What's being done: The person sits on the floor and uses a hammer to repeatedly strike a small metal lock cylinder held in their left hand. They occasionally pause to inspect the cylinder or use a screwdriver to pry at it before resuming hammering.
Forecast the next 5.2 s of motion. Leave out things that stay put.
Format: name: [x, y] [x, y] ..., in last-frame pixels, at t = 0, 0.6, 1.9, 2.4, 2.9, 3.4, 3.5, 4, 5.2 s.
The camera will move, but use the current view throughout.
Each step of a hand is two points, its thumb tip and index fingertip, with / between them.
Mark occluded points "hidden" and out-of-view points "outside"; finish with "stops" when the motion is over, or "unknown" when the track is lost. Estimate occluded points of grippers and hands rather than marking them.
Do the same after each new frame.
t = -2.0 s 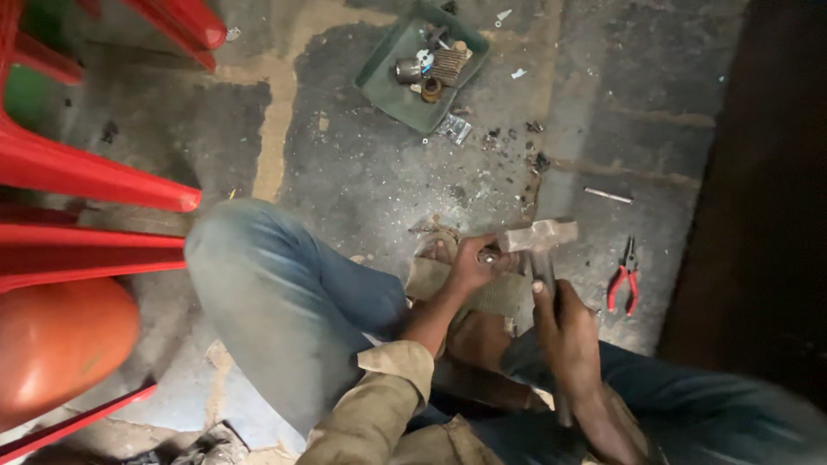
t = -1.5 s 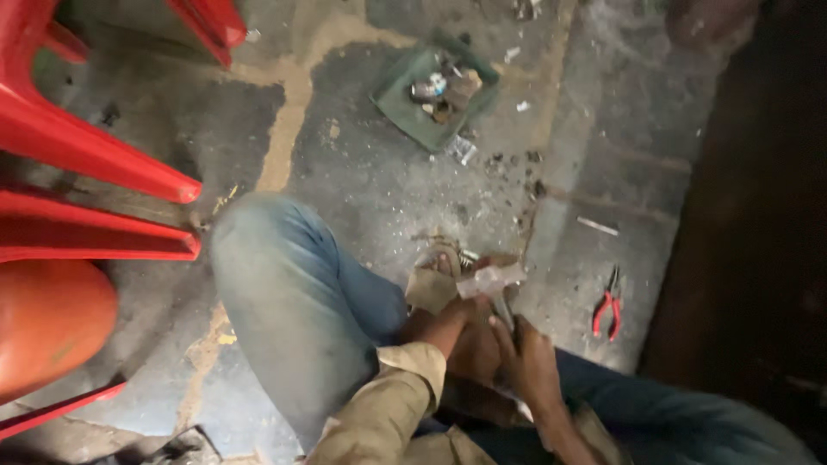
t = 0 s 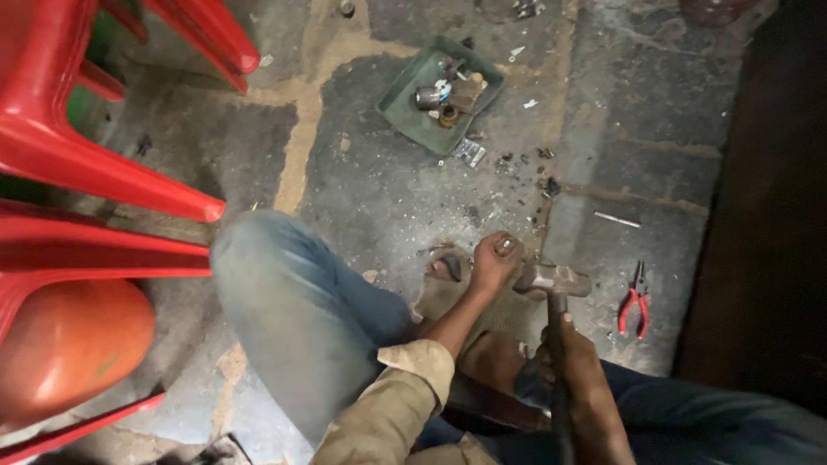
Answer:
hammer with dark pipe handle: [557, 333] [554, 338] [556, 351] [551, 346] [549, 341] [550, 340] [550, 337] [539, 325] [544, 340]
amber-handled flat screwdriver: [504, 245] [491, 248] [485, 250] [489, 254] [490, 254] [501, 253] stops
left hand: [520, 244]/[515, 243] [512, 243]/[506, 248] [504, 247]/[498, 252] [510, 250]/[502, 252] [509, 253]/[501, 255] [521, 258]/[510, 255] [521, 257]/[510, 254] [523, 253]/[513, 253] [523, 255]/[514, 247]
right hand: [567, 315]/[543, 339] [563, 317]/[541, 343] [549, 331]/[553, 335] [550, 327]/[547, 323] [551, 326]/[542, 326] [553, 322]/[531, 314] [553, 320]/[530, 312] [542, 303]/[519, 295] [542, 317]/[523, 314]

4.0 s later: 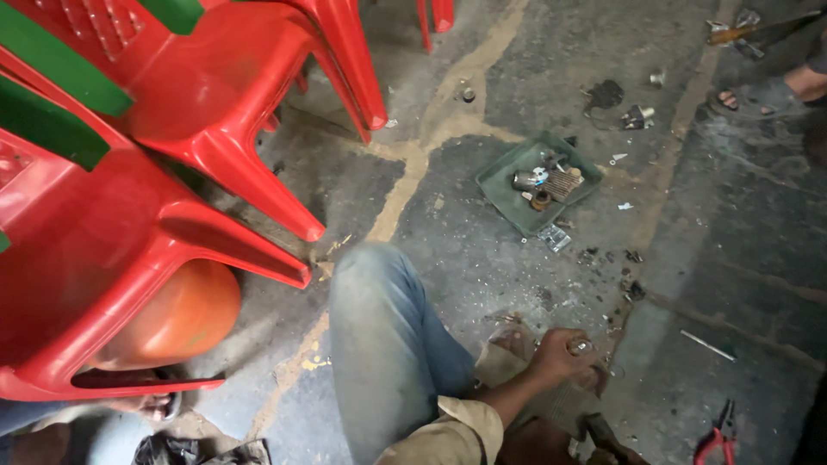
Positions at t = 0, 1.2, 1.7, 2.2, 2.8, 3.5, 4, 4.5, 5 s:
hammer with dark pipe handle: [602, 439] [605, 459] [602, 461] [603, 462] outside outside [614, 451] [601, 413] [615, 385]
amber-handled flat screwdriver: [580, 346] [578, 349] [574, 348] [573, 348] [546, 327] [542, 324] [553, 337] [561, 338] hidden
left hand: [598, 355]/[585, 352] [597, 357]/[588, 345] [593, 357]/[587, 349] [593, 356]/[587, 350] [574, 332]/[562, 335] [570, 328]/[554, 334] [577, 341]/[568, 335] [582, 350]/[569, 323] [592, 352]/[578, 326]
right hand: [610, 415]/[584, 398] [607, 431]/[585, 421] [605, 439]/[589, 431] [607, 442]/[591, 435] [609, 449]/[596, 441] [600, 445]/[594, 442] [610, 438]/[603, 444] [581, 412]/[596, 423] [602, 399]/[617, 411]

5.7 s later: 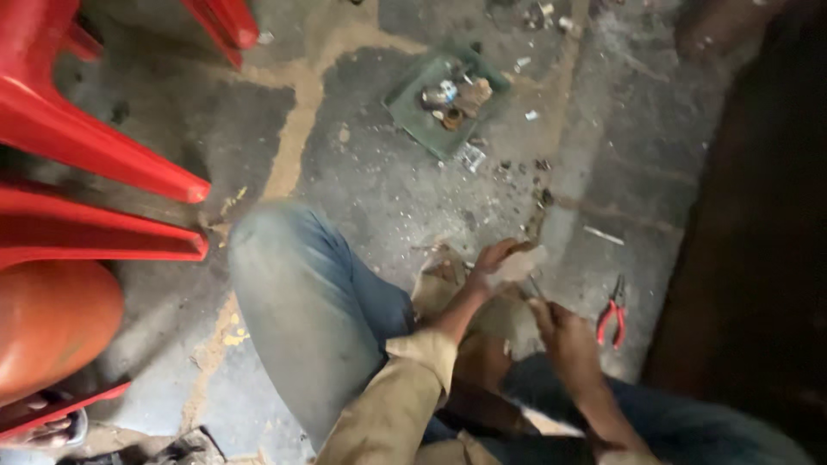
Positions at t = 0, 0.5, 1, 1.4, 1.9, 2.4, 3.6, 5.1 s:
hammer with dark pipe handle: [538, 300] [638, 310] [543, 308] [553, 334] [553, 331] [556, 330] [545, 332] [580, 319]
amber-handled flat screwdriver: hidden [498, 259] [480, 241] [474, 226] [475, 247] [477, 257] [475, 288] [461, 243]
left hand: [521, 268]/[518, 246] [513, 257]/[507, 256] [503, 234]/[493, 237] [502, 224]/[484, 239] [498, 248]/[483, 259] [497, 258]/[481, 270] [494, 287]/[484, 276] [489, 243]/[480, 241]
right hand: [546, 312]/[556, 318] [602, 318]/[577, 303] [552, 295]/[538, 324] [557, 305]/[546, 322] [559, 300]/[544, 317] [560, 302]/[545, 315] [556, 298]/[537, 318] [576, 302]/[567, 324]

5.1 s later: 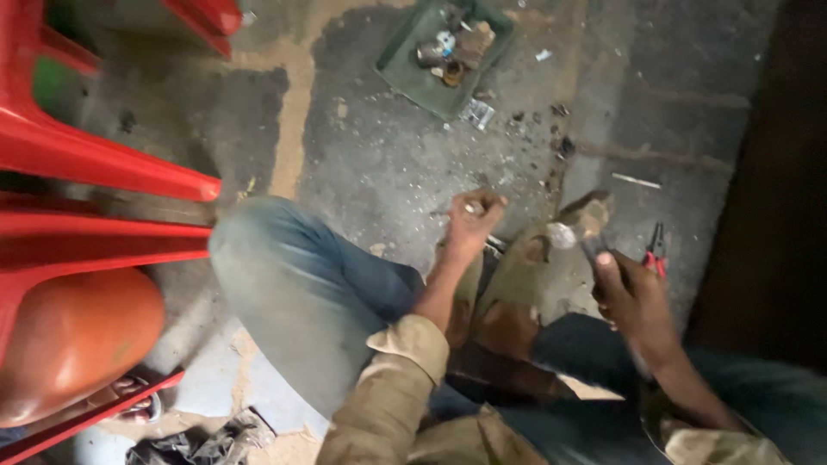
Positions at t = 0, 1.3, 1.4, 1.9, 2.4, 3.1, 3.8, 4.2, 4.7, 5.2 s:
hammer with dark pipe handle: [607, 278] [617, 280] [619, 278] [639, 282] [664, 295] [752, 267] [693, 262] [660, 265] [619, 247] [596, 265]
amber-handled flat screwdriver: [474, 208] [498, 216] [501, 203] [497, 216] [495, 226] [491, 244] [503, 243] [512, 246] [507, 242] hidden
left hand: [504, 205]/[495, 204] [499, 225]/[491, 221] [514, 212]/[497, 213] [526, 213]/[519, 210] [525, 230]/[509, 203] [510, 250]/[506, 228] [527, 243]/[518, 227] [538, 252]/[535, 240] [527, 250]/[525, 234] [531, 249]/[528, 246]
right hand: [601, 260]/[593, 284] [593, 261]/[580, 296] [596, 260]/[584, 294] [599, 257]/[584, 290] [597, 255]/[580, 289] [562, 275]/[563, 260] [572, 267]/[579, 251] [574, 271]/[583, 252] [565, 259]/[579, 248] [553, 271]/[566, 259]

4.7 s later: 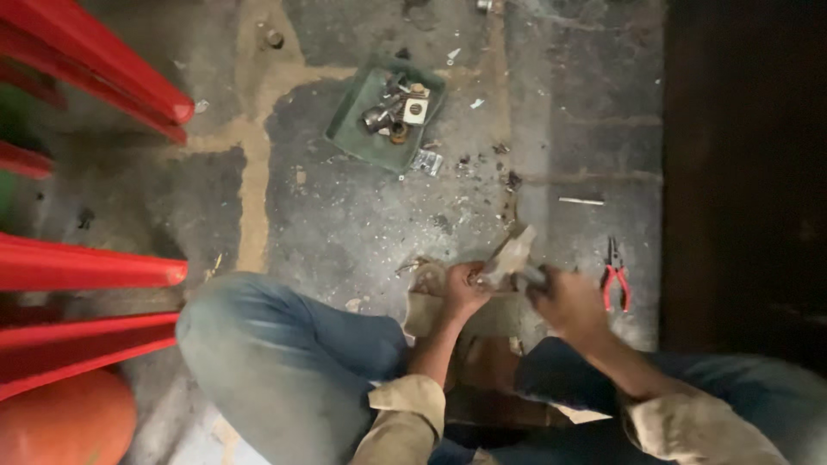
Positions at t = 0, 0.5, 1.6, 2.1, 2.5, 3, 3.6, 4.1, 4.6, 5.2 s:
hammer with dark pipe handle: [540, 280] [531, 300] [585, 281] [572, 279] [588, 286] stops
amber-handled flat screwdriver: [476, 278] hidden [429, 265] [426, 248] [510, 282] [552, 245] [523, 210] [511, 217] [550, 216] [549, 227]
beige and white block component: [462, 283] [462, 283] [462, 283] [462, 283] [457, 251] [452, 220] [503, 210] [504, 233] [500, 184] [479, 109]
left hand: [495, 282]/[490, 267] [499, 281]/[496, 279] [442, 251]/[432, 251] [454, 235]/[448, 245] [514, 305]/[501, 245] [451, 235]/[433, 225] [497, 230]/[488, 199] [506, 275]/[513, 198] [513, 225]/[497, 159] [451, 76]/[476, 83]
right hand: [528, 288]/[539, 274] [519, 301]/[529, 286] [568, 283]/[574, 277] [546, 267]/[567, 276] [509, 248]/[498, 257] [537, 252]/[554, 245] [509, 209]/[510, 197] [502, 233]/[488, 220] [540, 230]/[536, 218] [563, 273]/[564, 236]

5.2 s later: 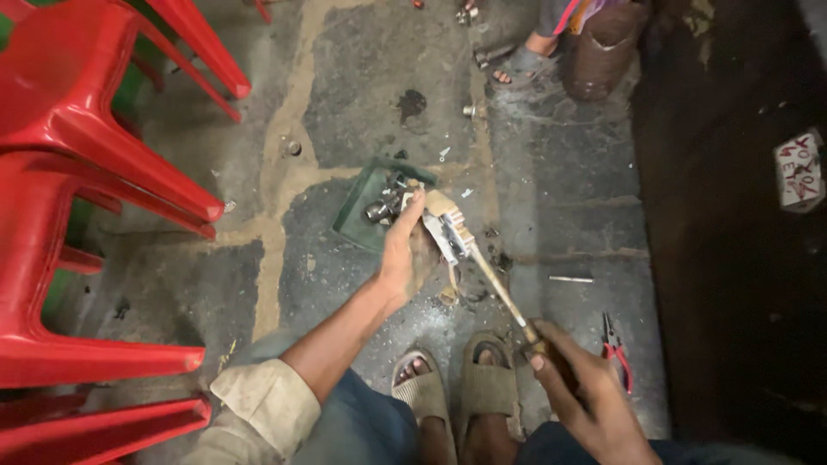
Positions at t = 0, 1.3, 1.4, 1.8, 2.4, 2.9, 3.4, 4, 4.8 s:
amber-handled flat screwdriver: [519, 320] [577, 319] [592, 314] [592, 313] [572, 321] [564, 304] [612, 308] [653, 306] [656, 306]
beige and white block component: [447, 222] [572, 263] [600, 256] [614, 247] [572, 237] [590, 218] [565, 254] [615, 280] [618, 281]
small grey metal piece: hidden hidden hidden hidden hidden hidden hidden [564, 272] [518, 224]
left hand: [422, 198]/[447, 198] [568, 287]/[569, 223] [588, 280]/[596, 213] [599, 269]/[609, 204] [576, 258]/[567, 196] [603, 238]/[575, 185] [574, 273]/[561, 223] [582, 280]/[593, 248] [546, 221]/[540, 220]
right hand: [535, 365]/[535, 327] [569, 318]/[576, 325] [585, 312]/[591, 318] [587, 310]/[583, 334] [574, 324]/[554, 318] [550, 322]/[546, 319] [561, 318]/[586, 316] [618, 300]/[621, 299] [615, 301]/[620, 298]

